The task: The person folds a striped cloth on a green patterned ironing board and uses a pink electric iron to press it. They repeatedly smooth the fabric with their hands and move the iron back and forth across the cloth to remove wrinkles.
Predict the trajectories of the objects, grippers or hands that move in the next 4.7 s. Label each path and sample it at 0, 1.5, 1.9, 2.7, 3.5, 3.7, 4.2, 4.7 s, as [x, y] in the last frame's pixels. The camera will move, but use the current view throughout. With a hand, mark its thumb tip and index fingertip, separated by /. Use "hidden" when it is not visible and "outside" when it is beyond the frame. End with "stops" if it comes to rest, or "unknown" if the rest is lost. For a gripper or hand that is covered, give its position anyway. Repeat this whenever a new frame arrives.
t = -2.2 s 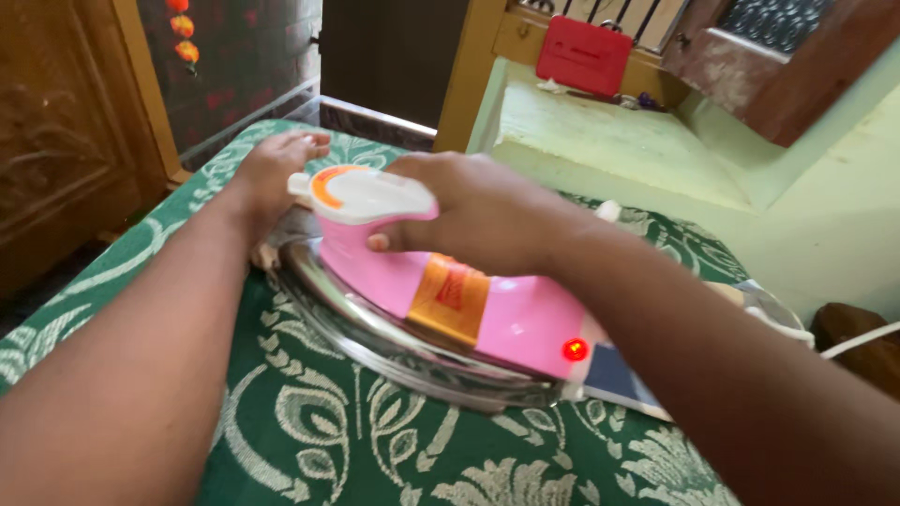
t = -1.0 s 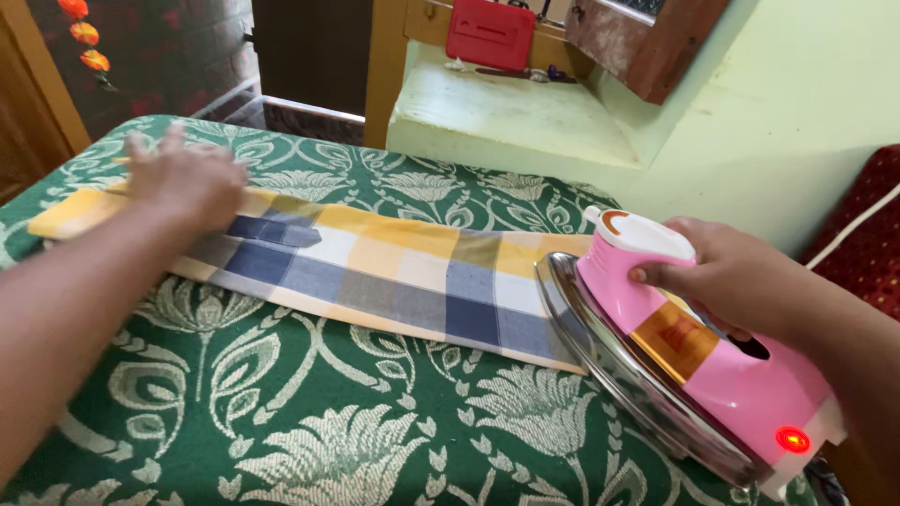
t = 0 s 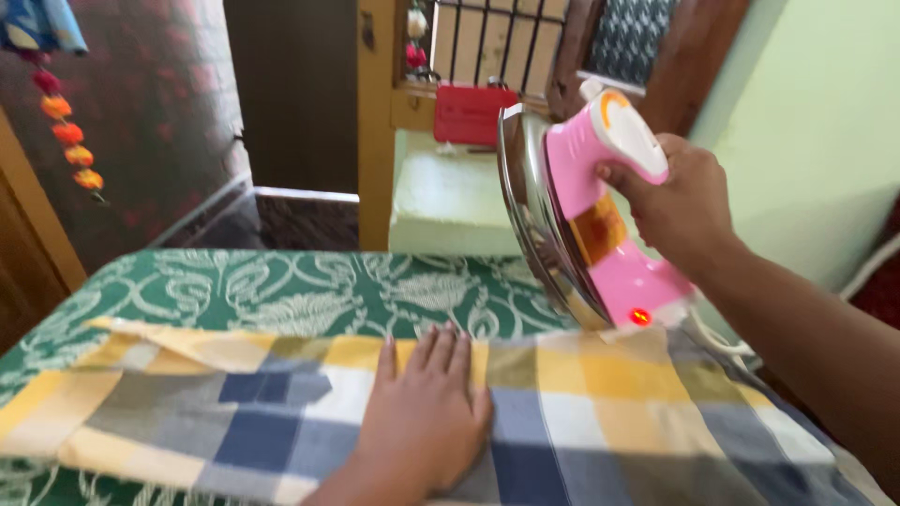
pink electric iron: [598, 225] [571, 159] [571, 153] [546, 142] stops
yellow, blue and white checked shirt: [499, 410] [499, 410] [499, 410] [499, 410] [458, 424] [467, 421] [471, 418] [476, 395]
left hand: [481, 389]/[459, 326] [411, 345]/[378, 299] [368, 333]/[336, 291] [392, 346]/[365, 302] [133, 493]/[161, 370] [40, 451]/[52, 327] [90, 427]/[169, 351] [43, 451]/[122, 363]
right hand: [597, 169]/[621, 174] [602, 135]/[648, 125] [588, 168]/[634, 128] [559, 271]/[586, 224] [808, 488]/[753, 440] [852, 489]/[808, 436] [835, 460]/[810, 428] [843, 465]/[819, 433]

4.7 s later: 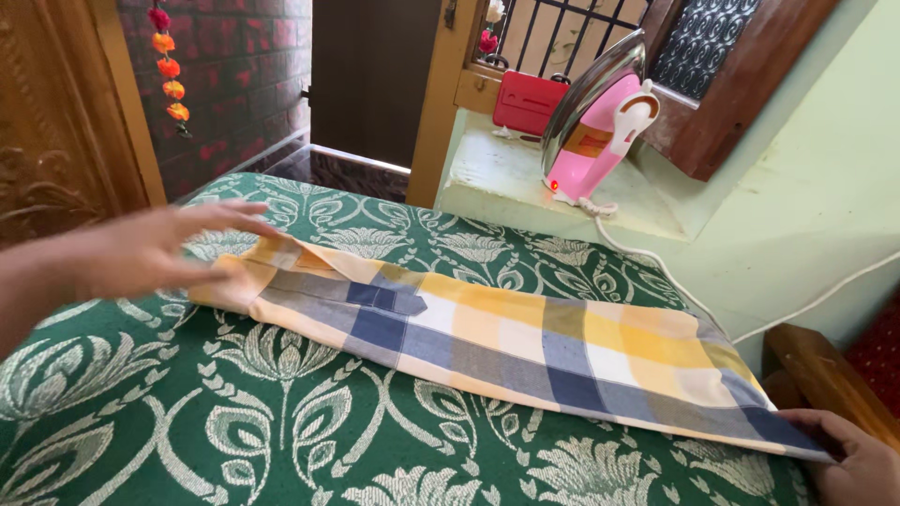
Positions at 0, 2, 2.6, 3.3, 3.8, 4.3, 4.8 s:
yellow, blue and white checked shirt: [492, 342] [733, 143] [427, 302] [430, 313] [425, 302] stops
left hand: [215, 278]/[261, 236] [273, 64]/[285, 69] [122, 250]/[108, 253] [218, 247]/[200, 221] [386, 313]/[367, 266] [575, 367]/[582, 331] [649, 365]/[639, 323]

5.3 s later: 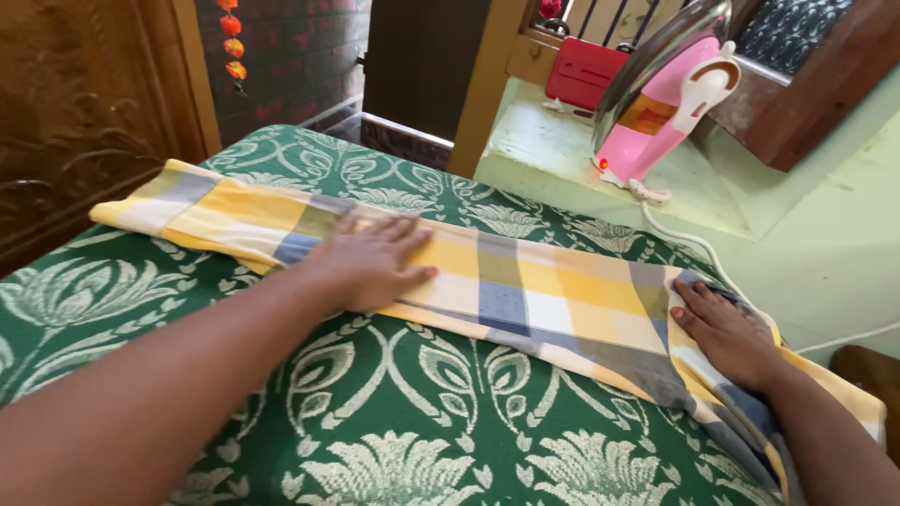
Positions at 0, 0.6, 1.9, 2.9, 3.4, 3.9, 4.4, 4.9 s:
pink electric iron: [658, 107] [658, 107] [652, 103] [688, 355] [700, 321] [686, 320] [705, 413] [686, 329]
left hand: [434, 268]/[430, 226] [256, 220]/[249, 179] [475, 269]/[474, 224] unknown
right hand: [680, 311]/[681, 281] [681, 309]/[680, 279] [678, 95]/[708, 78] [659, 277]/[673, 255] [691, 251]/[688, 211] [683, 255]/[681, 211] [695, 307]/[699, 250] [696, 255]/[691, 212]

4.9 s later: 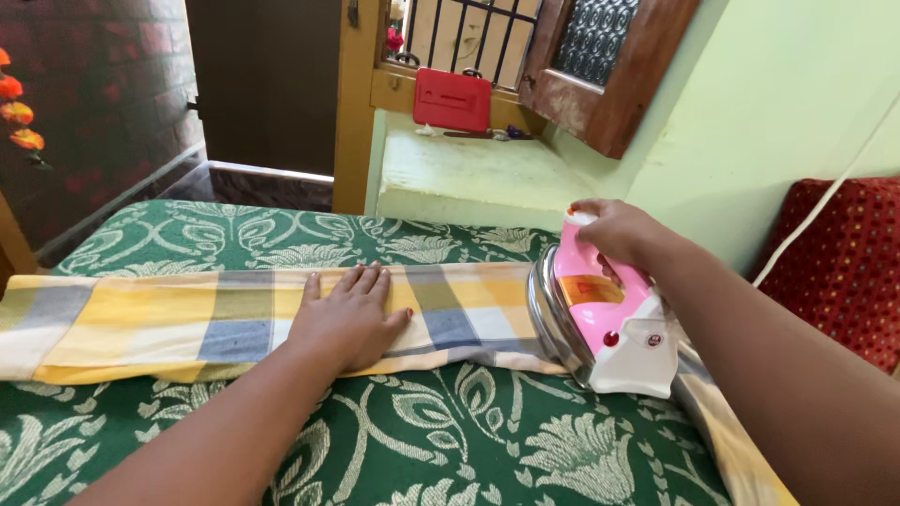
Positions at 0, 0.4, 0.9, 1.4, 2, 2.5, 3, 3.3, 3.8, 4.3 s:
pink electric iron: [598, 306] [597, 301] [583, 302] [479, 312] [470, 310] [563, 289] [598, 332] [604, 332] [572, 290] [485, 293]
left hand: [406, 307]/[384, 262] [407, 311]/[384, 265] [386, 302]/[375, 263] [311, 258]/[309, 224] [349, 267]/[342, 209] [383, 306]/[370, 260] [382, 308]/[365, 260] [381, 305]/[362, 257] [375, 301]/[353, 256] [324, 291]/[323, 255]
right hand: [587, 242]/[572, 206] [577, 245]/[572, 204] [562, 249]/[547, 203] [454, 251]/[426, 199] [452, 249]/[415, 196] [554, 236]/[531, 194] [578, 271]/[552, 223] [585, 269]/[561, 223] [559, 237]/[540, 198] [472, 231]/[449, 189]

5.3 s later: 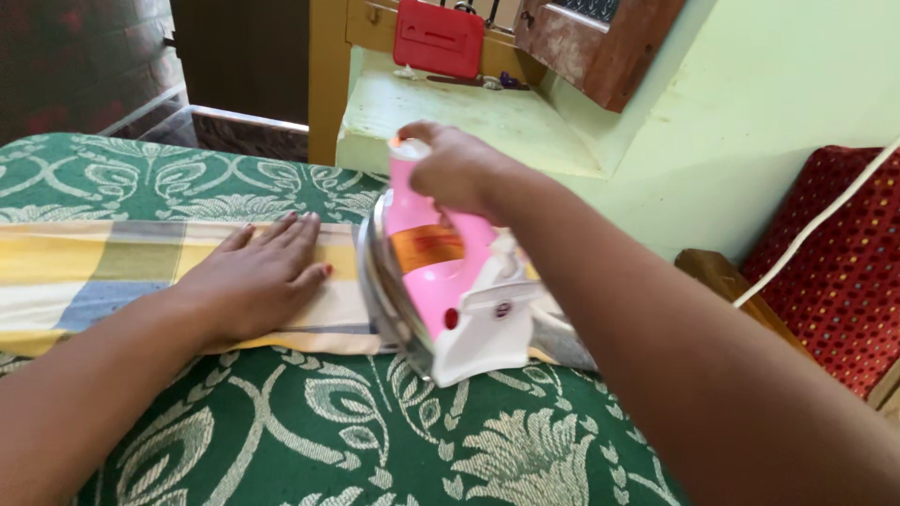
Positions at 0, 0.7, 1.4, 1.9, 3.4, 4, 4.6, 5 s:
pink electric iron: [439, 264] [566, 272] [560, 334] [496, 330] [221, 304] [407, 310] [108, 265] [73, 286]
yellow, blue and white checked shirt: [281, 288] [281, 288] [281, 288] [281, 288] [30, 282] [238, 275] [346, 323] [338, 322]
left hand: [317, 266]/[311, 213] [330, 275]/[315, 224] [319, 270]/[303, 219] [237, 251]/[202, 202] outside outside outside outside
right hand: [425, 187]/[397, 137] [558, 211]/[543, 165] [534, 268]/[470, 192] [437, 277]/[429, 206] [129, 278]/[105, 209] [340, 279]/[324, 206] outside outside

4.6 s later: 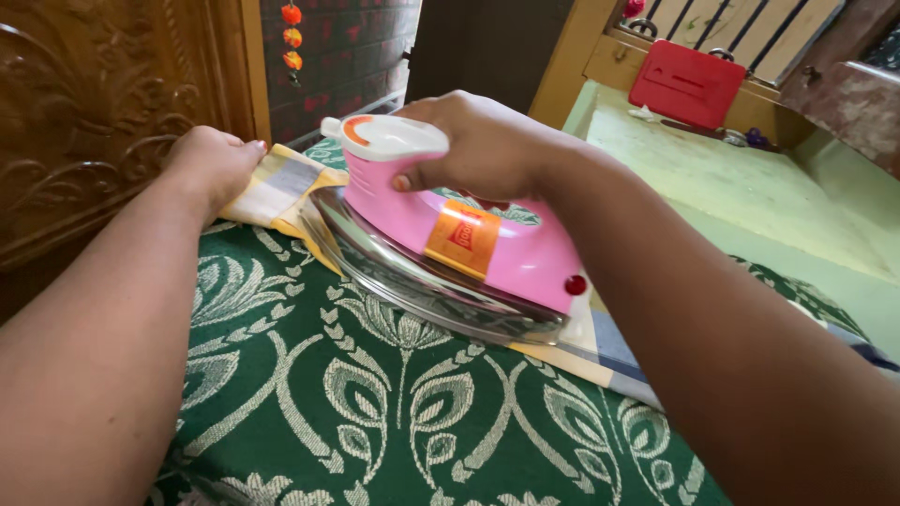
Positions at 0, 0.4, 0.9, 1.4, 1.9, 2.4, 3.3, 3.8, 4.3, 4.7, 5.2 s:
pink electric iron: [457, 236] [452, 247] [433, 213] [453, 217] [526, 257] [471, 217] [601, 282] [767, 354] [632, 275] [580, 290] [530, 231]
yellow, blue and white checked shirt: [570, 337] [584, 337] [538, 311] [545, 317] [494, 289] stops
left hand: [268, 147]/[254, 162] [294, 170]/[259, 167] [285, 159]/[273, 171] [280, 152]/[262, 159] [383, 206]/[388, 174] [308, 103]/[310, 77] [386, 212]/[393, 176] [390, 215]/[389, 176] [390, 211]/[388, 175] [375, 205]/[381, 175] [360, 158]/[371, 134]
right hand: [396, 194]/[384, 140] [386, 211]/[367, 166] [377, 125]/[388, 119] [407, 127]/[407, 98] [483, 176]/[481, 126] [412, 147]/[398, 86] [562, 200]/[563, 160] [734, 264]/[736, 221] [574, 209]/[577, 159] [539, 235]/[512, 168] [477, 179]/[464, 121]

